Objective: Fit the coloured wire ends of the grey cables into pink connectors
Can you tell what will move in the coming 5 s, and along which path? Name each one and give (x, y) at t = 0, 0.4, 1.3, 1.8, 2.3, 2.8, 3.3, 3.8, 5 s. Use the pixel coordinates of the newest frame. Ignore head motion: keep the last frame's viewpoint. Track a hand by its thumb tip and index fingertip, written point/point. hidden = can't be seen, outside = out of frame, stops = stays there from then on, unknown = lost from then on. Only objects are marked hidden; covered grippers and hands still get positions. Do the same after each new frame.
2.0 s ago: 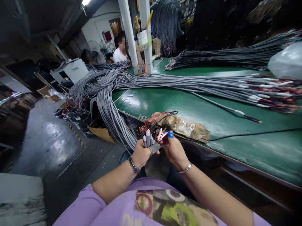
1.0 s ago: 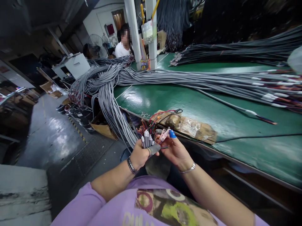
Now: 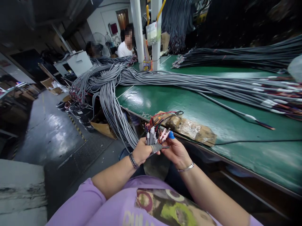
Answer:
bundle of grey cables: (151, 137) (147, 141) (150, 140) (145, 144) (151, 153) (145, 146) (140, 146) (140, 145) (149, 137)
left hand: (165, 146)/(159, 148) (162, 148)/(156, 150) (163, 145)/(158, 147) (158, 149)/(154, 151) (162, 167)/(158, 160) (158, 153)/(153, 153) (154, 153)/(152, 156) (153, 149)/(152, 154) (162, 147)/(157, 148)
right hand: (168, 132)/(160, 133) (173, 131)/(163, 134) (169, 131)/(161, 134) (170, 140)/(162, 142) (155, 153)/(154, 153) (157, 153)/(157, 154) (154, 149)/(157, 154) (154, 148)/(154, 150) (171, 128)/(163, 135)

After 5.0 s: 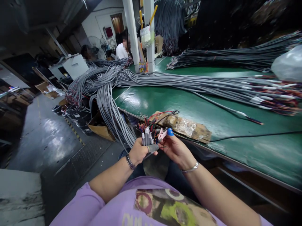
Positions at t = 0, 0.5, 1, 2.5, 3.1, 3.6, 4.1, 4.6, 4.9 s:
bundle of grey cables: (147, 137) (147, 139) (146, 139) (144, 140) (145, 140) (145, 145) (142, 144) (138, 142) (140, 141)
left hand: (160, 147)/(156, 148) (160, 149)/(155, 150) (161, 145)/(155, 149) (157, 144)/(154, 148) (158, 145)/(153, 146) (158, 150)/(154, 154) (155, 150)/(152, 154) (152, 145)/(150, 151) (154, 145)/(151, 148)
right hand: (168, 128)/(161, 135) (171, 128)/(161, 134) (169, 130)/(162, 135) (168, 132)/(162, 137) (167, 129)/(160, 131) (158, 148)/(157, 150) (155, 148)/(156, 152) (155, 149)/(155, 150) (168, 136)/(161, 141)

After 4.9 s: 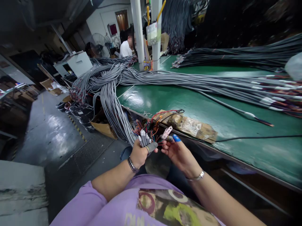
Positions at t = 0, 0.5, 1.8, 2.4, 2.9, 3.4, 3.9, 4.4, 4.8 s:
bundle of grey cables: (144, 139) (150, 137) (149, 138) (150, 139) (146, 139) (147, 136) (147, 135) (148, 136) (146, 140)
right hand: (172, 135)/(164, 139) (172, 128)/(164, 131) (171, 129)/(164, 132) (174, 129)/(164, 132) (169, 131)/(165, 134) (174, 131)/(166, 134) (170, 129)/(166, 131) (174, 129)/(165, 131) (170, 143)/(161, 144)

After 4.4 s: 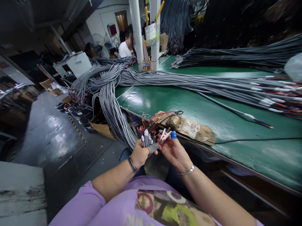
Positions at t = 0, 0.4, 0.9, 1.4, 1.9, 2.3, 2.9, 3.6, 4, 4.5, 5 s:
bundle of grey cables: (147, 138) (145, 142) (144, 143) (138, 142) (141, 141) (145, 140) (139, 141) (144, 138) (146, 141) (139, 140) (141, 136)
left hand: (160, 145)/(156, 148) (158, 147)/(154, 150) (156, 147)/(154, 152) (153, 145)/(152, 149) (156, 142)/(154, 146) (159, 142)/(157, 146) (154, 143)/(153, 147) (157, 139)/(155, 144) (157, 143)/(155, 147) (154, 142)/(153, 147) (157, 142)/(156, 147)
right hand: (173, 131)/(164, 133) (168, 145)/(160, 145) (159, 147)/(160, 151) (164, 143)/(160, 147) (170, 133)/(165, 138) (171, 129)/(163, 132) (171, 130)/(162, 133) (170, 130)/(167, 133) (169, 129)/(166, 131) (171, 131)/(163, 134) (172, 131)/(164, 135)

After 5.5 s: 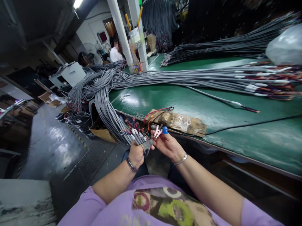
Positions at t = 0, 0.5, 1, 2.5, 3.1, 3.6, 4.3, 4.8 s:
bundle of grey cables: (138, 136) (139, 138) (135, 141) (136, 146) (136, 144) (137, 145) (136, 143) (141, 137)
left hand: (153, 140)/(152, 145) (153, 141)/(152, 145) (151, 142)/(149, 148) (150, 148)/(147, 152) (149, 146)/(147, 150) (150, 147)/(148, 152) (149, 144)/(147, 149) (154, 139)/(152, 143)
right hand: (161, 127)/(153, 131) (161, 126)/(156, 129) (165, 131)/(155, 136) (149, 147)/(149, 147) (151, 147)/(150, 145) (151, 146)/(151, 145) (157, 147)/(154, 149) (163, 126)/(156, 133)

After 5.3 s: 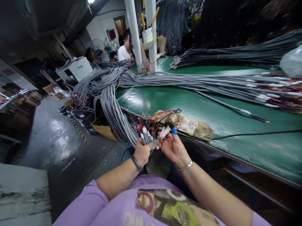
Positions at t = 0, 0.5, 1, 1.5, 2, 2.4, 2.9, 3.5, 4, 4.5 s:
bundle of grey cables: (146, 136) (138, 141) (146, 149) (127, 142) (145, 146) (146, 147) (149, 147) (144, 143) (139, 142) (140, 142)
left hand: (161, 139)/(156, 143) (151, 146)/(150, 147) (159, 159)/(157, 153) (139, 146)/(140, 148) (157, 154)/(156, 150) (157, 155)/(153, 156) (160, 158)/(155, 156) (157, 149)/(152, 151) (153, 146)/(149, 149) (153, 148)/(149, 151)
right hand: (173, 126)/(163, 131) (168, 137)/(165, 140) (151, 151)/(151, 148) (161, 154)/(158, 153) (154, 153)/(155, 157) (165, 144)/(168, 145) (155, 149)/(158, 151) (157, 147)/(160, 151) (156, 148)/(159, 151) (158, 146)/(157, 149)

